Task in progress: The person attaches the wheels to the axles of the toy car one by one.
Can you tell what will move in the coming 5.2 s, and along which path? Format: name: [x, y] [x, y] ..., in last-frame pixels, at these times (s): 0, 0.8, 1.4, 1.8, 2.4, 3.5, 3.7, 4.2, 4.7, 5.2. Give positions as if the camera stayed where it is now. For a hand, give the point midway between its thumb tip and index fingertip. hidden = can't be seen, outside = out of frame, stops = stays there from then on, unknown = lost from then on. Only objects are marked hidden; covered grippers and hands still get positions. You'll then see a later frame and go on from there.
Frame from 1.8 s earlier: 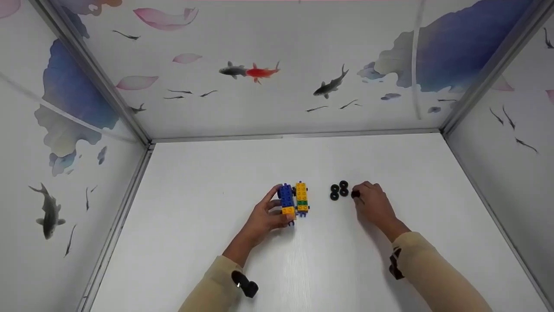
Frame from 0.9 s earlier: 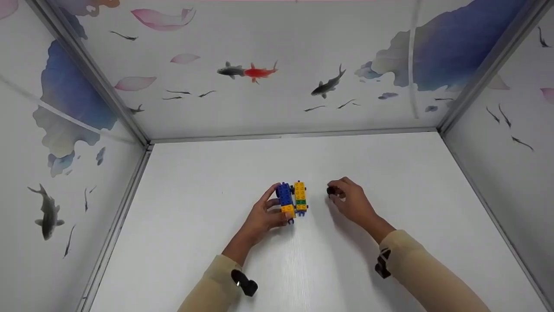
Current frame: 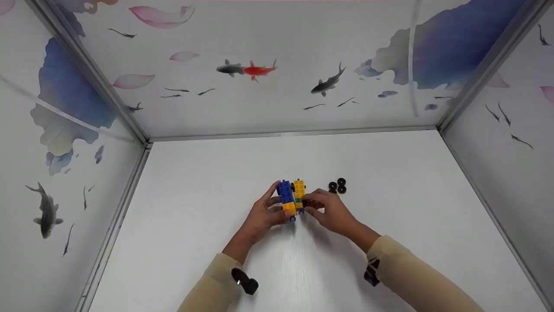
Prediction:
blue and yellow toy car: [287, 198] [289, 199] [290, 198] [290, 198] [290, 199] [268, 194] [260, 194] stops
black toy wheel: [306, 202] hidden hidden hidden hidden [277, 203] [269, 204] stops
left hand: [289, 196] [290, 195] [292, 195] [293, 195] [293, 197] [277, 192] [270, 193] stops

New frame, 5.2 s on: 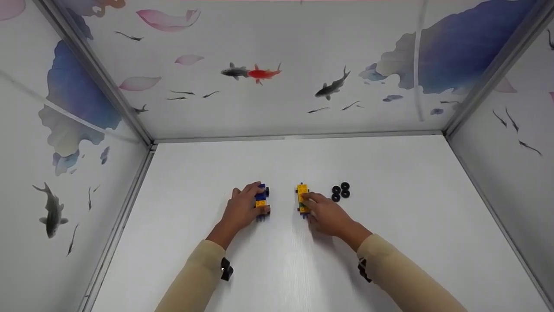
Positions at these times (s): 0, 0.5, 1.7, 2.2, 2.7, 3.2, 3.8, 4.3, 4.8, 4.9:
left hand: [271, 198] [271, 198] [289, 195] [313, 202] [313, 198] [313, 199] [308, 201] [307, 198] [303, 198] [302, 197]
right hand: [308, 209] [310, 209] [308, 210] [309, 208] [311, 207] [315, 202] [327, 200] [343, 196] stops

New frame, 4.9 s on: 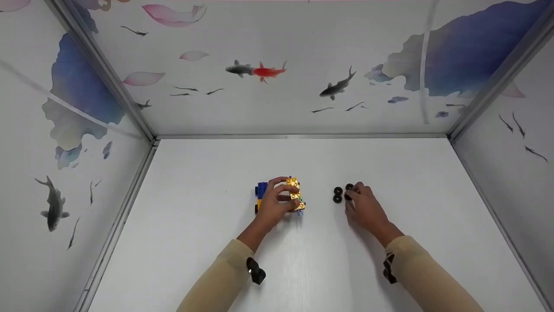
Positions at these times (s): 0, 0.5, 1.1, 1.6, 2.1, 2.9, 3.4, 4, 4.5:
black toy wheel: [348, 197] [349, 198] [333, 192] [313, 188] [309, 187] [309, 190] [307, 190] [308, 189] [302, 189]
right hand: [349, 199] [350, 199] [335, 193] [315, 189] [311, 189] [310, 191] [309, 190] [310, 190] [320, 188]

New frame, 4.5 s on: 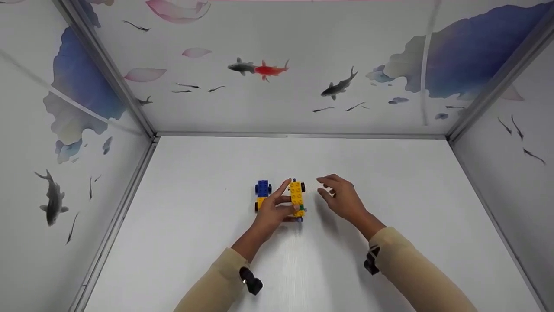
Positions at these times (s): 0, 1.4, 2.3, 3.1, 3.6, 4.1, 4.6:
black toy wheel: hidden [353, 194] [338, 190] [319, 200] [310, 204] stops
right hand: [320, 186] [355, 195] [340, 190] [320, 201] [312, 207] stops

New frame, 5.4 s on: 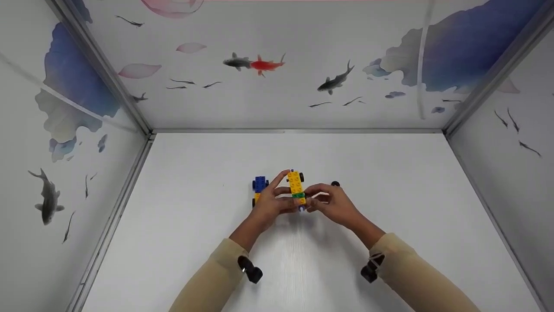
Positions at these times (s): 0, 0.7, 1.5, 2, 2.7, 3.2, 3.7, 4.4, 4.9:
yellow and green toy car: [297, 189] [297, 193] [304, 197] [304, 204] [297, 201] stops
black toy wheel: [301, 177] [296, 181] [292, 199] hidden hidden hidden hidden hidden hidden
black toy wheel: [308, 201] [308, 199] [307, 185] [297, 192] [289, 191] stops
black toy wheel: [335, 184] [335, 184] [335, 184] [335, 184] [335, 184] [335, 184] [338, 185] [348, 193] [339, 187]
left hand: [299, 184] [291, 181] [301, 198] [310, 197] [307, 197] [303, 195] stops
right hand: [308, 198] [311, 196] [321, 179] [312, 180] [333, 182] [342, 190] [343, 191] [349, 195] [339, 188]

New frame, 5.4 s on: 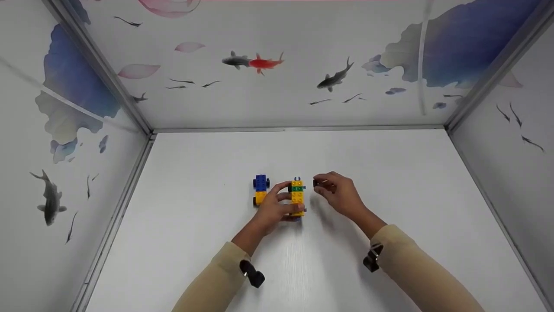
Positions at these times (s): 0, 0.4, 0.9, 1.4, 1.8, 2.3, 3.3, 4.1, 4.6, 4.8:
black toy wheel: [316, 184] [307, 185] stops
right hand: [317, 186] [311, 188] [310, 190] [309, 188] [309, 188] [309, 188] [314, 183] [337, 191] [339, 196] [338, 196]

